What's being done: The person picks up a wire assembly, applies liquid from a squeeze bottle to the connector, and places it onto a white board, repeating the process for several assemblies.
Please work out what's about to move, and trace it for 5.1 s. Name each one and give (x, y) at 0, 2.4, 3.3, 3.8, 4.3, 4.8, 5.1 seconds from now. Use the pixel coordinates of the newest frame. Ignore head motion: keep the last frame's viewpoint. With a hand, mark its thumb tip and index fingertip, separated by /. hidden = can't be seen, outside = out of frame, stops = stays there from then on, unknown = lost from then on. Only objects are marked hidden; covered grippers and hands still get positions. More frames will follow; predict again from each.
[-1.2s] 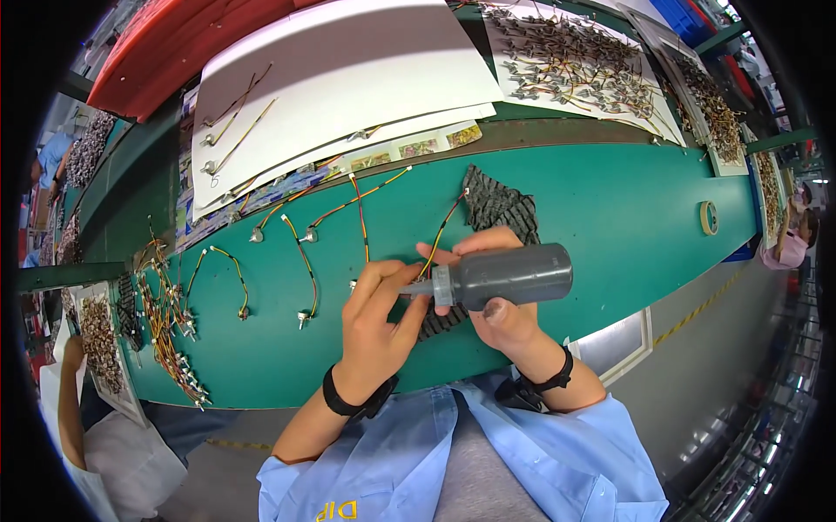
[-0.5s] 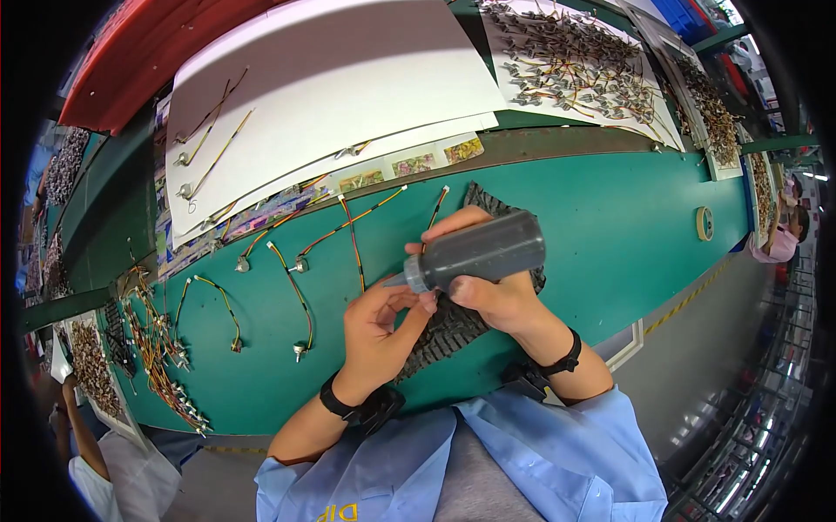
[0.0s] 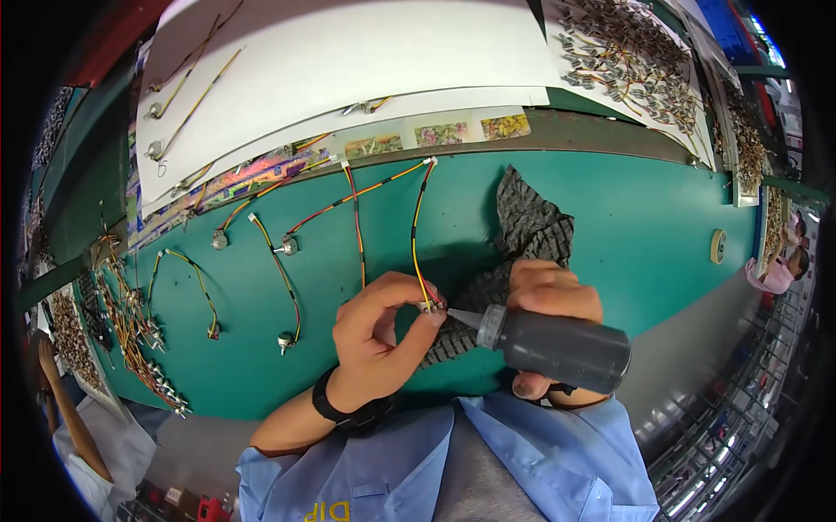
dark squeeze bottle: (554, 346) (547, 350) (550, 347) (550, 345) (587, 308) (563, 396) (573, 394)
wire assembly with potentiometer: (414, 239) hidden (416, 245) (416, 246) (412, 259) (420, 294) (429, 300)
right hand: (504, 406)/(529, 295) (505, 411)/(527, 309) (506, 410)/(529, 302) (501, 406)/(530, 300) (575, 368)/(601, 239) (501, 464)/(580, 350) (510, 463)/(589, 346)

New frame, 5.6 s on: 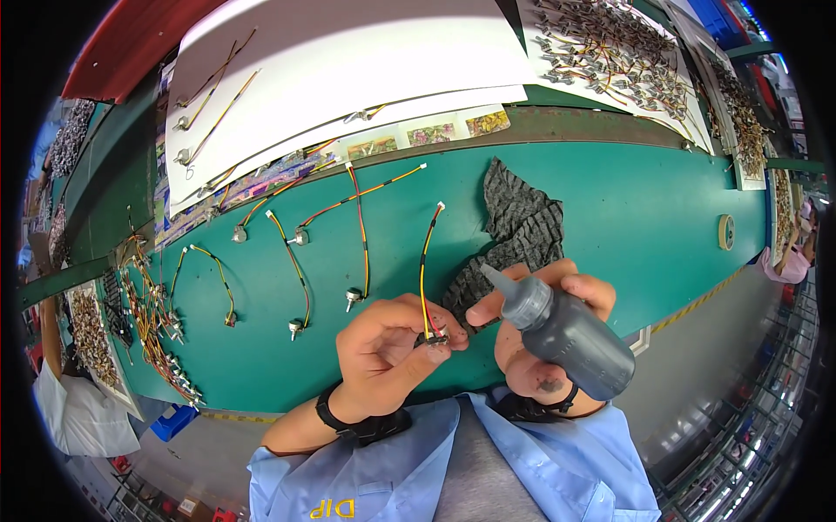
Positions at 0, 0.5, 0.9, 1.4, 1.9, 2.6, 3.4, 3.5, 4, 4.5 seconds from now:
dark squeeze bottle: (568, 335) (576, 395) (569, 400) (561, 403) (553, 413) (549, 412) (557, 411) (561, 409) (570, 385) (610, 276)
wire assembly with potentiometer: (423, 274) (391, 291) (384, 294) (373, 304) (358, 324) (354, 331) (358, 322) (360, 311) (419, 285) (302, 176)
left hand: (443, 351)/(434, 326) (450, 361)/(433, 338) (452, 364)/(435, 341) (451, 360)/(434, 339) (448, 357)/(426, 342) (448, 356)/(424, 341) (449, 355)/(423, 341) (448, 354)/(422, 339) (438, 349)/(425, 326) (265, 276)/(271, 245)
right hand: (540, 405)/(570, 273) (525, 463)/(568, 345) (521, 469)/(555, 356) (502, 466)/(545, 357) (491, 468)/(539, 366) (483, 463)/(537, 364) (498, 468)/(550, 364) (508, 473)/(556, 365) (518, 468)/(588, 342) (602, 303)/(608, 212)

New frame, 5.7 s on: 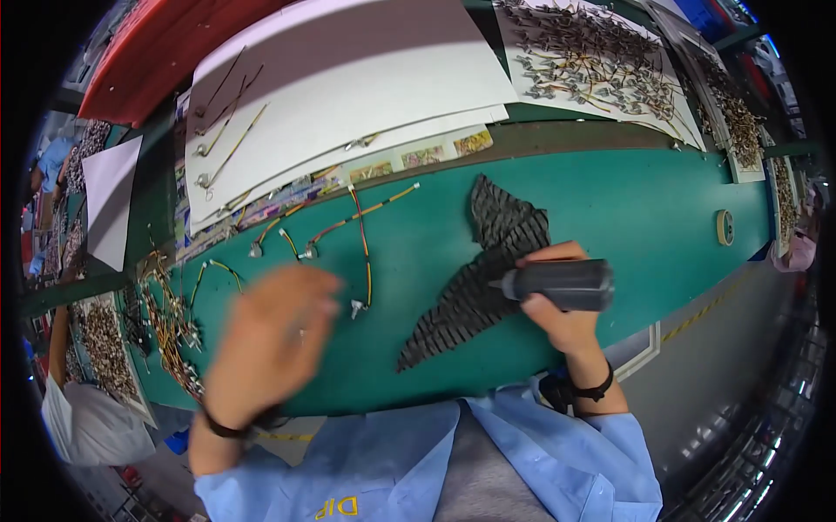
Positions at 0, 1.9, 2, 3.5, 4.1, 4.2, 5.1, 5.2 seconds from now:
dark squeeze bottle: (559, 283) (517, 279) (517, 277) (517, 264) (533, 303) (525, 315) (515, 322) (516, 321)
wire assembly with potentiometer: hidden hidden hidden (437, 223) (394, 236) (396, 239) (397, 250) (397, 250)
dark striped cloth: (489, 271) (489, 271) (489, 271) (496, 281) (512, 251) stops
left hand: (321, 307)/(324, 280) (203, 347)/(192, 341) (202, 349)/(192, 342) (454, 321)/(462, 292) (424, 307)/(420, 284) (421, 310)/(417, 288) (423, 313)/(423, 292) (424, 313)/(424, 292)
right hand: (513, 305)/(531, 261) (502, 299)/(499, 248) (503, 297)/(499, 247) (494, 309)/(458, 246) (496, 351)/(503, 252) (480, 376)/(493, 268) (474, 392)/(493, 277) (476, 391)/(493, 277)

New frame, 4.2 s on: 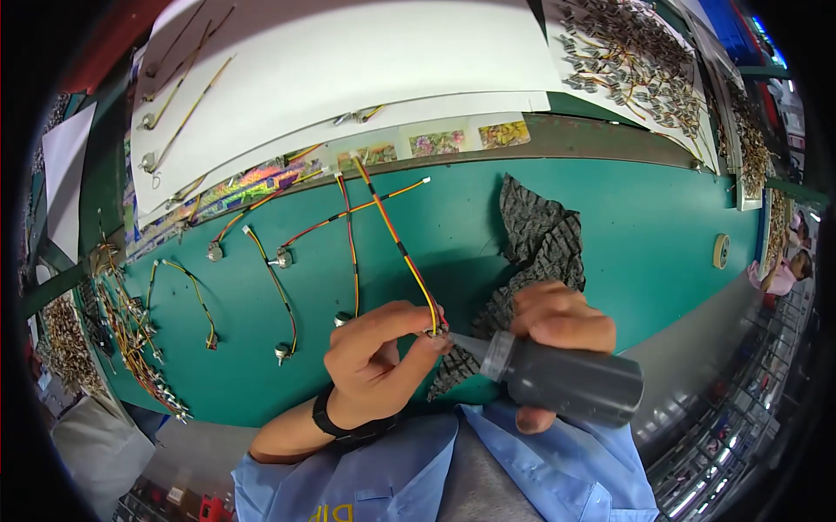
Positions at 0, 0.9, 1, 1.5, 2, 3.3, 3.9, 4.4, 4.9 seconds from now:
dark squeeze bottle: (564, 378) (555, 387) (556, 386) (557, 384) (558, 383) (560, 381) (585, 353) (604, 354) (592, 439)
wire assembly with potentiometer: (401, 248) (401, 262) (401, 262) (401, 261) (400, 263) (389, 264) (401, 261) (424, 273) (413, 311)
left hand: (429, 338)/(427, 315) (429, 341)/(436, 323) (431, 341)/(436, 323) (434, 341)/(437, 324) (441, 343)/(437, 324) (437, 348)/(429, 331) (429, 352)/(425, 333) (434, 373)/(437, 349) (435, 414)/(428, 394)
right hand: (504, 431)/(537, 321) (495, 448)/(540, 339) (498, 448)/(541, 338) (499, 445)/(540, 337) (499, 442)/(542, 336) (503, 439)/(541, 334) (518, 425)/(576, 302) (589, 425)/(590, 278) (537, 502)/(573, 403)

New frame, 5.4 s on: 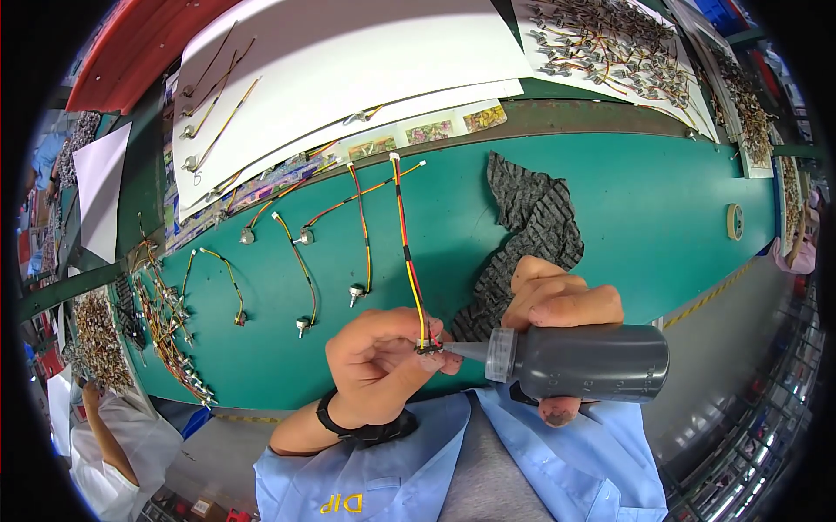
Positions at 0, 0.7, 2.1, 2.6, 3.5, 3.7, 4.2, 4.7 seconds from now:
dark squeeze bottle: (580, 361) (581, 349) (577, 335) (576, 335) (565, 351) (566, 348) (580, 347) (543, 310)
wire assembly with potentiometer: (406, 253) (412, 250) (414, 251) (413, 252) (418, 252) (421, 252) (420, 253) (384, 244)
left hand: (430, 357)/(421, 332) (431, 353)/(425, 323) (432, 351)/(424, 323) (430, 354)/(424, 324) (431, 346)/(429, 317) (434, 347)/(432, 318) (433, 344)/(433, 315) (396, 331)/(394, 302)
right hand: (535, 447)/(546, 316) (524, 430)/(540, 305) (529, 418)/(528, 295) (534, 419)/(529, 296) (509, 439)/(547, 302) (512, 437)/(553, 297) (526, 435)/(572, 287) (496, 318)/(545, 266)

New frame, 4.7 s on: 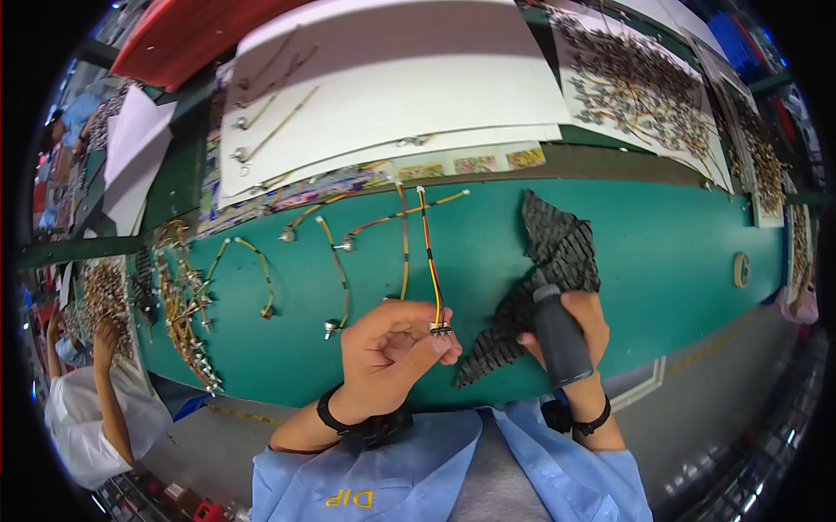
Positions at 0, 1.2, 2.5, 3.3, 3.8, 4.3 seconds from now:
dark squeeze bottle: (560, 335) (555, 337) (577, 312) (579, 301) (604, 315) (578, 325)
wire assembly with potentiometer: (430, 258) (285, 40) stops
wire assembly with potentiometer: hidden hidden (188, 272) (208, 305) (271, 293) (504, 290)
dark striped cloth: (546, 274) (546, 274) (546, 274) (546, 274) (546, 274) (534, 304)
left hand: (434, 337)/(437, 310) (249, 65)/(256, 53) (223, 304)/(217, 297) (241, 340)/(236, 338) (309, 359)/(300, 349) (514, 354)/(502, 346)
right hand: (518, 339)/(567, 296) (516, 345)/(555, 303) (552, 315)/(575, 281) (553, 306)/(575, 269) (577, 317)/(588, 288) (540, 332)/(557, 306)

